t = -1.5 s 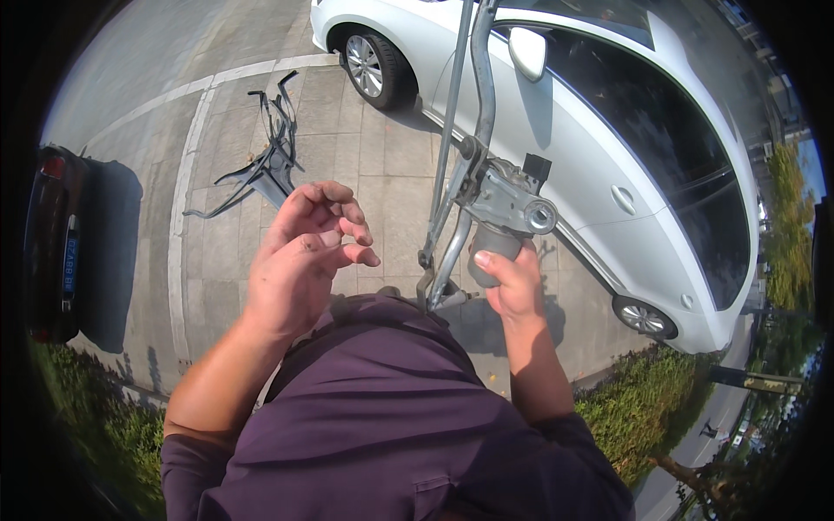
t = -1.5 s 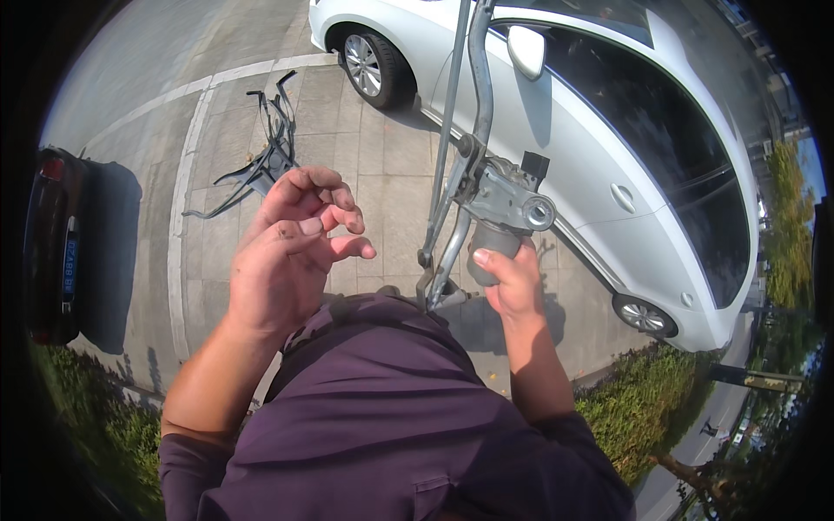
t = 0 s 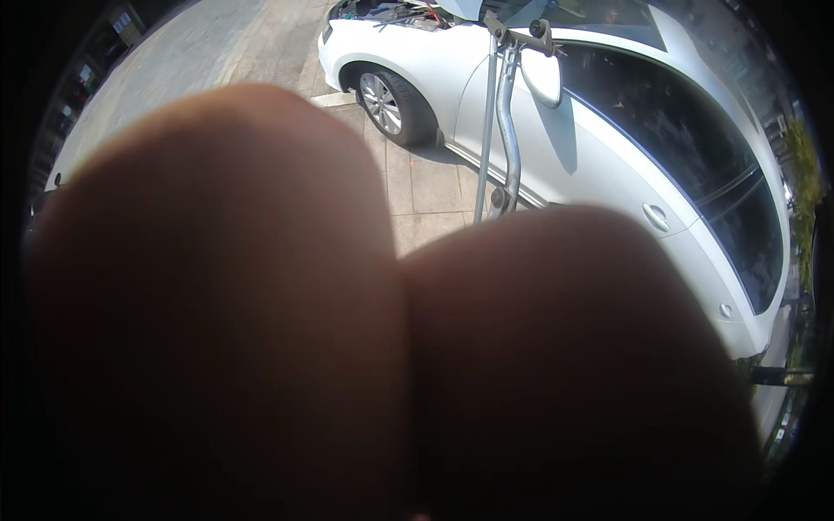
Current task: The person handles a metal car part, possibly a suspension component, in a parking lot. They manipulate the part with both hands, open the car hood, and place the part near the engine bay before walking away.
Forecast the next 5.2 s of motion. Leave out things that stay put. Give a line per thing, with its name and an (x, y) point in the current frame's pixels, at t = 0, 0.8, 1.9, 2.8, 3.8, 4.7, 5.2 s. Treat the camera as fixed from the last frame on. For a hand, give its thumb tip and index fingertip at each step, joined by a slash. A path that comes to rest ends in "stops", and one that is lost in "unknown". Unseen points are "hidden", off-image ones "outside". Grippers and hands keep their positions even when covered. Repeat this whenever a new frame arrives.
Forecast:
metal wiper motor and linkage assembly: (506, 169) (519, 220) (513, 221) (451, 226) (460, 219) (348, 177) (340, 163)
right hand: (508, 301)/(512, 274) (501, 292)/(530, 276) (521, 305)/(522, 271) (468, 275)/(483, 263) (455, 240)/(469, 253) (310, 179)/(318, 192) (266, 166)/(266, 179)

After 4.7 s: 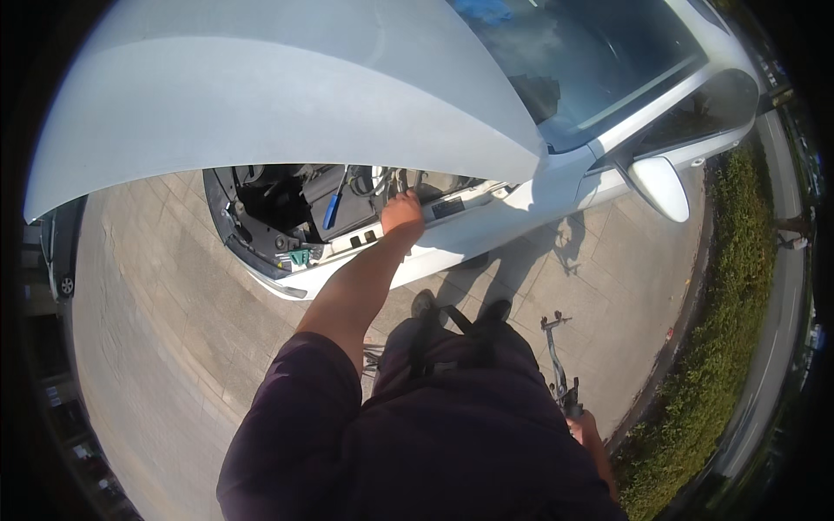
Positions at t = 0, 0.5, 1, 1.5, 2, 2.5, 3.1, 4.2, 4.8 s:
metal wiper motor and linkage assembly: (563, 384) (527, 378) (520, 386) (545, 398) (579, 346) (559, 312) (499, 297) (490, 296) (496, 299)
black wiring harness with connector: hidden hidden hidden (459, 236) (464, 245) (475, 242) (477, 253) (479, 266) (488, 263)
left hand: (414, 205)/(405, 197) (386, 170)/(382, 160) (443, 190)/(447, 183) (460, 284)/(462, 268) (484, 313)/(493, 297) (503, 294)/(507, 280) (485, 276)/(488, 269) (489, 295)/(490, 283) (492, 295)/(493, 285)
right hand: (558, 420)/(566, 415) (511, 451)/(518, 451) (505, 453)/(510, 454) (540, 432)/(549, 430) (588, 378)/(596, 370) (579, 327)/(579, 318) (522, 302)/(518, 290) (519, 305)/(506, 292) (520, 312)/(522, 299)

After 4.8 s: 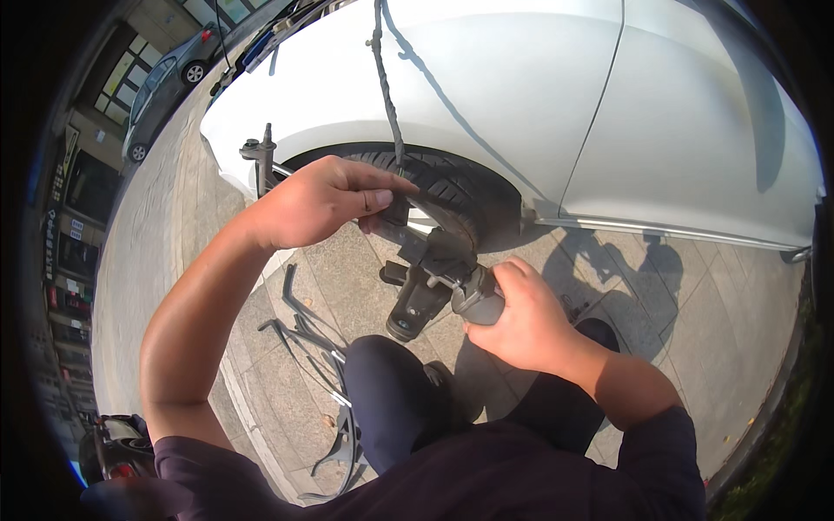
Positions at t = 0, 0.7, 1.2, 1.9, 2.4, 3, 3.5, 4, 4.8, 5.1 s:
metal wiper motor and linkage assembly: (424, 254) (434, 249) (438, 251) (433, 248) (435, 240) (439, 238) (439, 213) (429, 226) (407, 242) (399, 215)
black wiring harness with connector: (387, 102) (378, 96) (363, 97) (365, 105) (362, 103) (365, 105) (392, 114) (426, 114) (432, 101) (425, 78)
left hand: (385, 200)/(407, 193) (401, 219)/(420, 188) (406, 228)/(409, 206) (405, 233)/(400, 211) (405, 238)/(401, 209) (413, 246)/(405, 209) (372, 271)/(381, 253) (381, 271)/(384, 268) (332, 241)/(337, 240) (320, 207)/(321, 208)
right hand: (475, 322)/(492, 288) (483, 317)/(505, 283) (485, 325)/(506, 288) (477, 319)/(500, 279) (480, 314)/(504, 278) (475, 311)/(501, 275) (475, 311)/(503, 271) (472, 339)/(500, 294) (473, 317)/(477, 263) (463, 286)/(463, 227)

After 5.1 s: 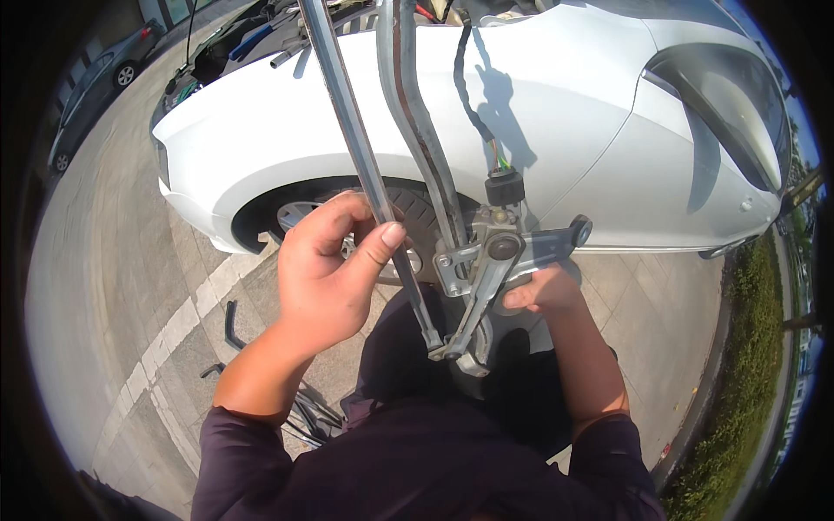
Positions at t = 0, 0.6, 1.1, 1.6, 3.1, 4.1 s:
metal wiper motor and linkage assembly: (459, 241) (519, 192) (545, 164) (561, 165) (571, 177) (506, 148)
black wiring harness with connector: (469, 111) (544, 120) (595, 87) (553, 23) (564, 33) (565, 57)
left hand: (399, 229)/(390, 230) (499, 165)/(489, 144) (400, 263)/(404, 257) (407, 280)/(410, 275) (426, 310)/(428, 307) (408, 310)/(412, 301)
right hand: (506, 303)/(486, 251) (528, 274)/(504, 224) (560, 255)/(551, 190) (560, 250)/(538, 201) (572, 243)/(539, 213) (539, 252)/(524, 199)

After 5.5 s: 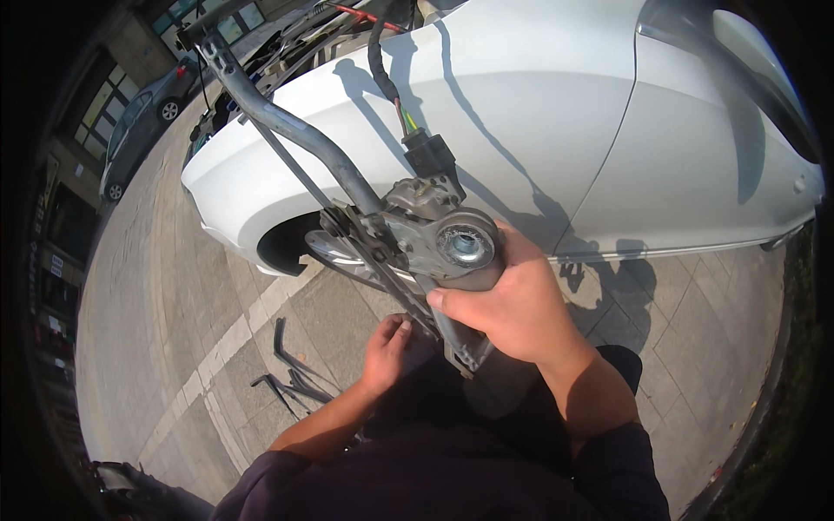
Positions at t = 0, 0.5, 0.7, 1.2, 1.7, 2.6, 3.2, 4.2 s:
metal wiper motor and linkage assembly: (384, 219) (383, 227) (381, 231) (376, 248) (375, 259) (374, 273) stops
black wiring harness with connector: (387, 85) (380, 103) (376, 106) (357, 127) (357, 139) (348, 147) (349, 152) (355, 150)
left hand: (408, 326)/(414, 323) (414, 327)/(418, 327) (405, 322)/(409, 317) (400, 309)/(398, 282) (401, 306)/(402, 293) (406, 315)/(405, 298) (408, 315)/(405, 311) (406, 315)/(404, 308)
right hand: (436, 290)/(452, 243) (436, 297)/(452, 253) (438, 305)/(445, 256) (434, 305)/(446, 262) (429, 310)/(443, 268) (434, 320)/(447, 278) (433, 321)/(445, 282) (437, 328)/(449, 283)

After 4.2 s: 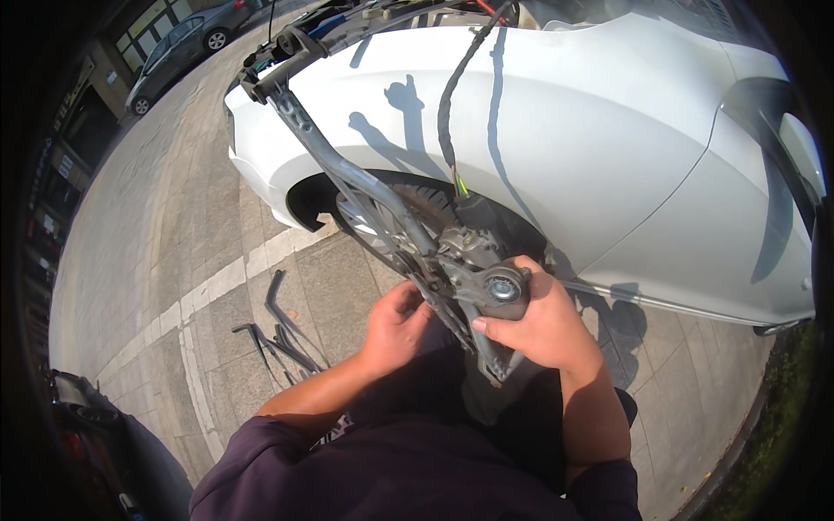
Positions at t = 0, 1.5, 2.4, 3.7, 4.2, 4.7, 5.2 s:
metal wiper motor and linkage assembly: (430, 251) (442, 253) (426, 250) (440, 246) (438, 244) (442, 206) (474, 199)
black wiring harness with connector: (444, 120) (460, 126) (428, 135) (406, 141) (408, 131) (436, 95) (458, 77)
left hand: (437, 300)/(436, 292) (437, 301)/(437, 286) (455, 294)/(460, 268) (456, 301)/(463, 280) (363, 273)/(366, 269) (359, 249)/(365, 242) (409, 193)/(431, 154)
right hand: (480, 321)/(497, 280) (490, 333)/(505, 275) (472, 343)/(508, 283) (471, 344)/(492, 302) (462, 344)/(489, 303) (463, 321)/(491, 273) (481, 312)/(522, 273)

